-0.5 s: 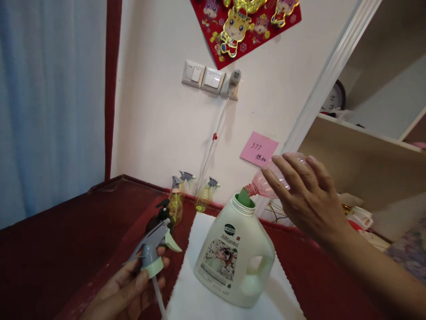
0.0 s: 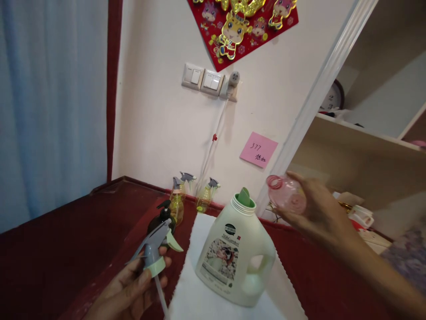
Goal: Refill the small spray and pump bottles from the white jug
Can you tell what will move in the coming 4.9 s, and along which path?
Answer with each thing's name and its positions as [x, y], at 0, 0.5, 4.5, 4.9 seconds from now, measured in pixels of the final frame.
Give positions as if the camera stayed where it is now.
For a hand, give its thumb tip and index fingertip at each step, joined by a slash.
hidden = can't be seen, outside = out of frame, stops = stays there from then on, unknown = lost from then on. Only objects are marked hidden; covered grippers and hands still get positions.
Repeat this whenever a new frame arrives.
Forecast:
pink translucent spray bottle: [288, 195] outside hidden hidden
grey and green spray head with tube: hidden [128, 237] hidden [219, 234]
right hand: [278, 201]/[285, 173] outside/[234, 270] unknown

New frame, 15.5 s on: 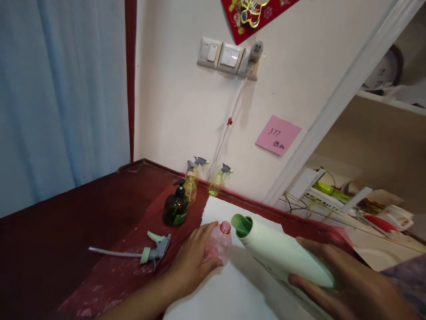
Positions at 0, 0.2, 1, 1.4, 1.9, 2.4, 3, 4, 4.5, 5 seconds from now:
white jug with green spout: [293, 265] [290, 262] [289, 257] [289, 255] [289, 254] [288, 252] stops
right hand: [298, 277]/[299, 245] [295, 275]/[294, 245] [298, 274]/[293, 239] [300, 273]/[294, 241] [301, 274]/[294, 242] [300, 272]/[293, 239] [304, 271]/[294, 237] [305, 268]/[292, 236] [307, 268]/[294, 236] [309, 270]/[292, 237]

